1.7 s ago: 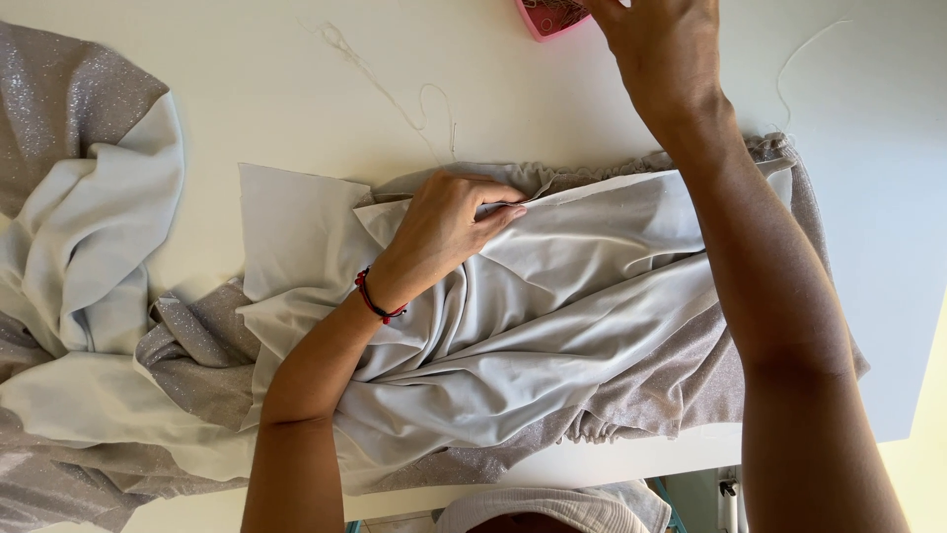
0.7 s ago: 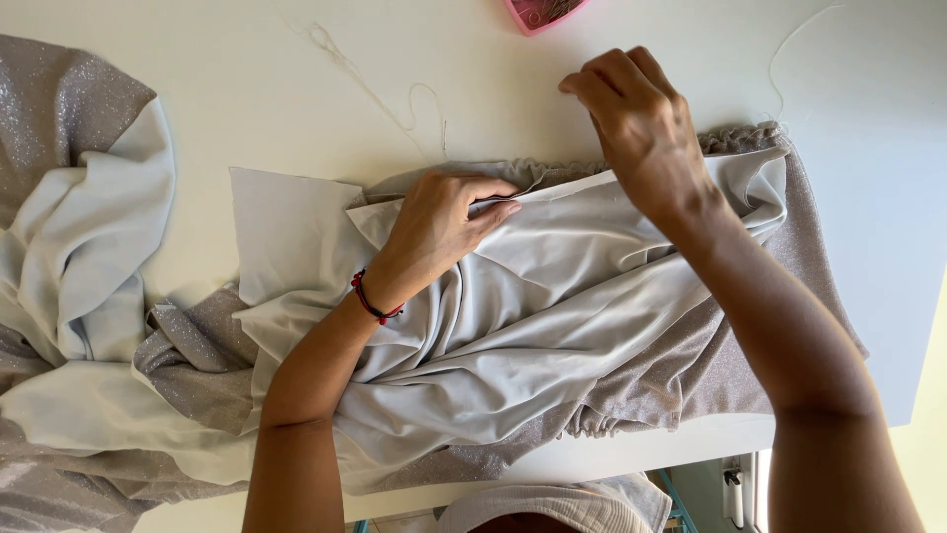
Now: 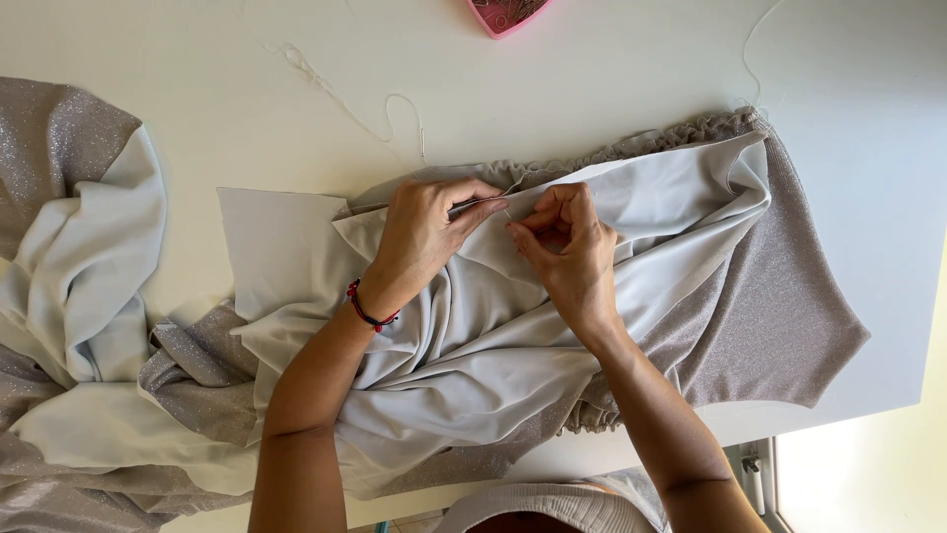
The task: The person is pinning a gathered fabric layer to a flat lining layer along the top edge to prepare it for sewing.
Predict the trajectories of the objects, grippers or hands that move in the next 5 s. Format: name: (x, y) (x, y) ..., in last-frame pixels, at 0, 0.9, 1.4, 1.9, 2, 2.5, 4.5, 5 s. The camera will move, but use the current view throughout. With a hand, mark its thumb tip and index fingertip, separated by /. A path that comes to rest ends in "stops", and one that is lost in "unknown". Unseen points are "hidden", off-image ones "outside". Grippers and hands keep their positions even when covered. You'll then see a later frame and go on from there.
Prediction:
pale grey lining fabric: (496, 318) (495, 320) (499, 322) (508, 318) (512, 315) (522, 312) (501, 334) (501, 334)
gathered glittery taupe fabric: (747, 318) (749, 318) (755, 318) (779, 302) (788, 293) (797, 269) (704, 332) (705, 333)
left hand: (493, 200)/(503, 201) (493, 201)/(505, 189) (493, 205)/(500, 187) (535, 213)/(531, 184) (534, 213)/(537, 196) (553, 236)/(543, 192) (581, 210)/(548, 229) (585, 212)/(548, 230)
right hand: (512, 227)/(539, 210) (506, 219)/(539, 214) (541, 202)/(555, 185) (569, 202)/(567, 193) (583, 198)/(579, 177) (592, 211)/(595, 202) unknown

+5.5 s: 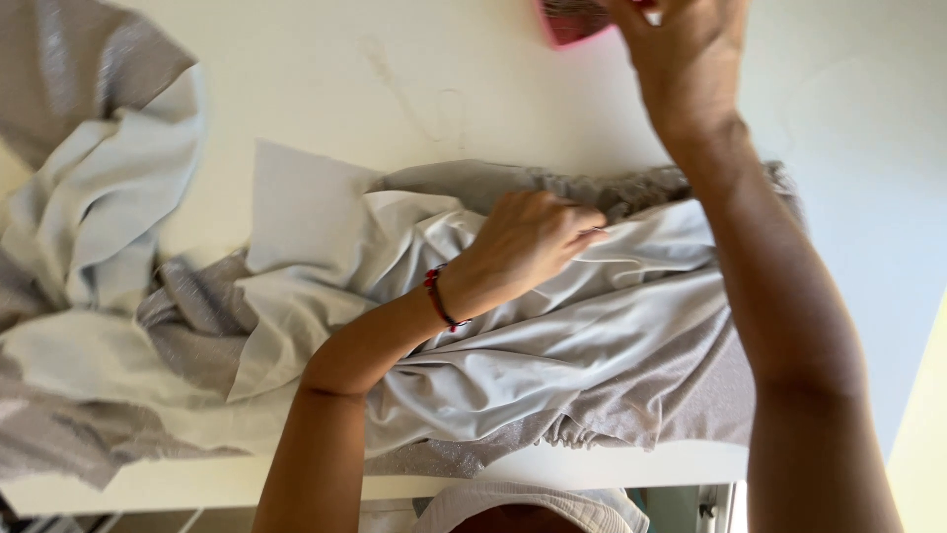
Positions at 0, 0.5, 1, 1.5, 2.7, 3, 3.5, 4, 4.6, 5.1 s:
pale grey lining fabric: (496, 341) (518, 326) (531, 327) (525, 328) (528, 329) (528, 330) (527, 332) (550, 329) (558, 331) (568, 341)
gathered glittery taupe fabric: (688, 378) (770, 354) (782, 350) (776, 353) (782, 356) (784, 357) (781, 360) (775, 377) (770, 374) (752, 385)
metal sewing pin: hidden (618, 233) (607, 234) (603, 235) (596, 239) (599, 240) (593, 245) hidden hidden hidden
left hand: (604, 233)/(576, 243) (597, 219)/(606, 221) (603, 217)/(621, 220) (603, 225)/(619, 229) (610, 225)/(621, 219) (608, 226)/(619, 217) (597, 232)/(606, 216) (604, 239)/(617, 226) (656, 272)/(657, 232) (605, 266)/(611, 235)
right hand: outside (620, 247)/(639, 225) (609, 243)/(645, 233) (602, 241)/(633, 247) (601, 249)/(612, 244) (605, 248)/(610, 245) (602, 248)/(610, 255) (667, 249)/(668, 240) (651, 254)/(652, 232) (655, 270)/(651, 262)

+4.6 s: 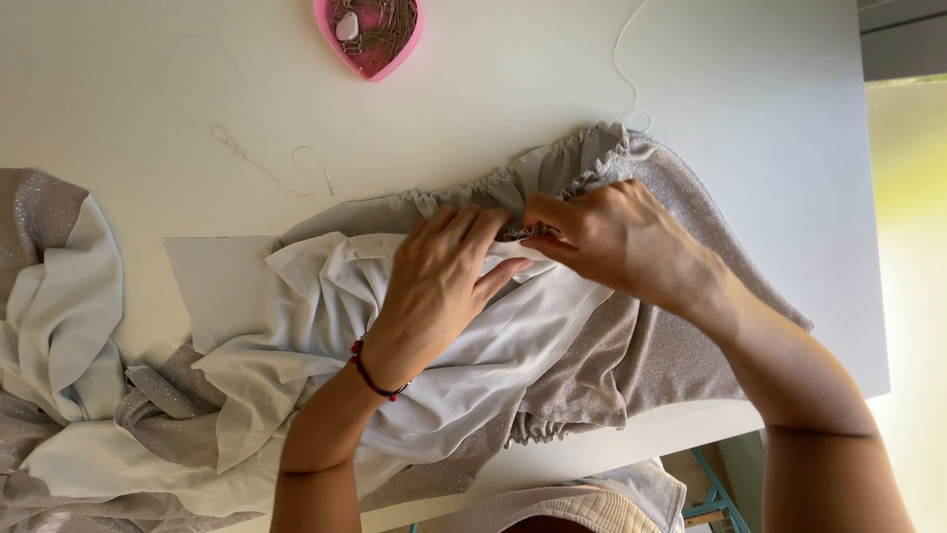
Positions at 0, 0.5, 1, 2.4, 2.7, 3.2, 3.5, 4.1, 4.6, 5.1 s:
pale grey lining fabric: (451, 343) (465, 350) (459, 351) (460, 342) (461, 343) (466, 338) (455, 333) (385, 336) (376, 339) (381, 346)
gathered glittery taupe fabric: (666, 333) (652, 349) (642, 350) (643, 336) (645, 335) (650, 325) (636, 316) (614, 345) (598, 349) (612, 350)
left hand: (524, 263)/(509, 225) (499, 264)/(486, 235) (509, 253)/(501, 239) (510, 234)/(486, 218) (511, 228)/(504, 227) (508, 221)/(491, 217) (500, 222)/(496, 218) (490, 211)/(490, 206) stops
right hand: (533, 242)/(529, 220) (528, 260)/(522, 253) (517, 270)/(528, 272) (520, 215)/(526, 220) (521, 212)/(529, 219) (521, 208)/(529, 211) (519, 202)/(523, 208) (403, 35)/(404, 26) (392, 18)/(388, 12) (384, 22)/(368, 13)

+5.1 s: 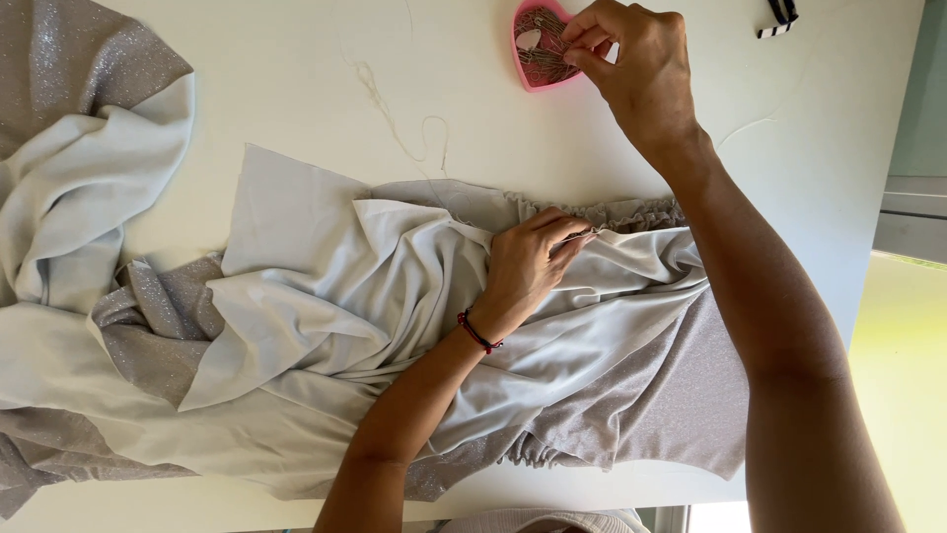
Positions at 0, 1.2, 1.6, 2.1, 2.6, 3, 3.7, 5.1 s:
pale grey lining fabric: (436, 326) (499, 356) (512, 352) (507, 356) (515, 354) (527, 350) (532, 349) (585, 336)
gathered glittery taupe fabric: (666, 388) (696, 375) (691, 375) (686, 375) (686, 377) (686, 380) (698, 379) (658, 392)
metal sewing pin: (564, 52) (594, 245) (589, 254) (591, 250) (592, 253) (588, 249) hidden hidden
left hand: (590, 232)/(590, 230) (585, 234)/(597, 233) (597, 236)/(604, 233) (600, 242)/(613, 237) (601, 241)/(619, 238) (596, 237)/(599, 229) (593, 242)/(588, 226) (658, 268)/(664, 260)
right hand: (571, 51)/(566, 39) (606, 255)/(610, 253) (592, 263)/(599, 267) (592, 259)/(599, 265) (593, 259)/(602, 266) (590, 255)/(597, 260) (635, 246)/(651, 234) (670, 259)/(670, 252)

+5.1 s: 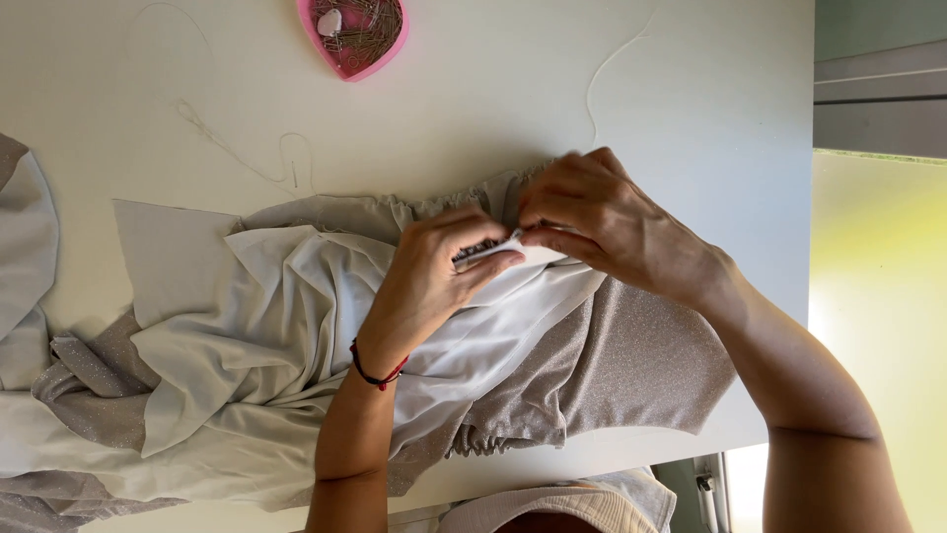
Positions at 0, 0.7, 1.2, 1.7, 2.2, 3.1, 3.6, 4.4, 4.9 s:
pale grey lining fabric: (436, 348) (433, 344) (420, 343) (434, 355) (394, 312) (305, 386) (412, 417) (508, 353) (514, 361)
gathered glittery taupe fabric: (629, 348) (629, 351) (596, 354) (614, 383) (590, 351) (590, 351) (590, 351) (590, 351) (558, 207)
left hand: (514, 255)/(518, 244) (498, 223)/(512, 220) (501, 218)/(504, 214) (497, 271)/(507, 267) (477, 372)/(454, 347) outside outside (525, 229)/(493, 228) (516, 313)/(496, 292)
right hand: (520, 244)/(526, 232) (572, 204)/(554, 183) (599, 246)/(627, 237) (608, 309)/(601, 301) (622, 271)/(610, 277) (646, 270)/(641, 286) (627, 196)/(628, 216) (625, 264)/(621, 245) (583, 261)/(568, 248)

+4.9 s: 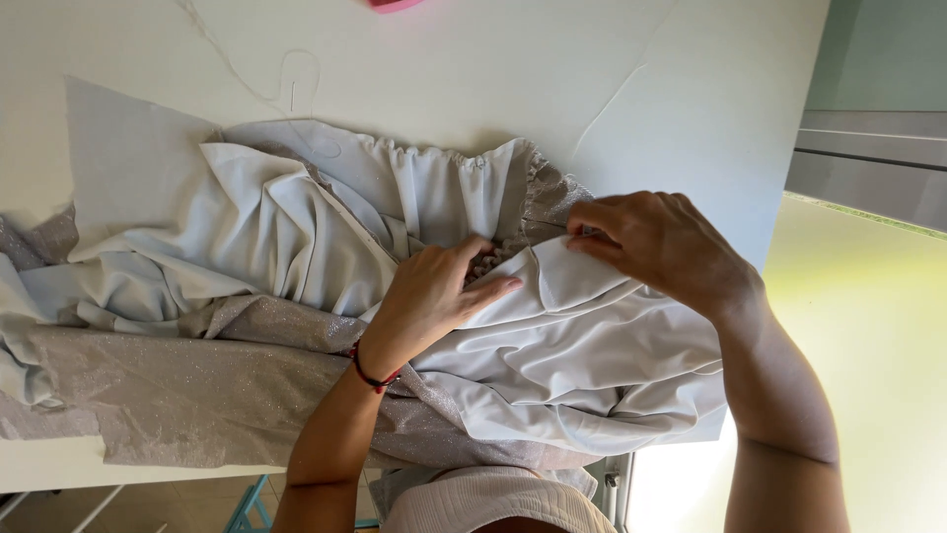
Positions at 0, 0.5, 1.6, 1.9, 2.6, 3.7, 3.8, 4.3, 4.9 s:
gathered glittery taupe fabric: (545, 200) (557, 189) (550, 202) (526, 200) (563, 230) (522, 193) stops
left hand: (507, 287)/(487, 264) (515, 260)/(513, 216) (551, 234)/(565, 229) (541, 241)/(568, 243) (576, 264)/(566, 272) (566, 234)/(586, 246) (567, 233)/(586, 246) (569, 235)/(591, 232) (567, 235)/(579, 225)
right hand: (581, 247)/(568, 233) (568, 253)/(559, 236) (596, 264)/(589, 255) (596, 236)/(591, 227) (592, 265)/(563, 205) (578, 246)/(594, 240) (588, 240)/(594, 239) (593, 234)/(586, 234) (584, 229)/(597, 223)

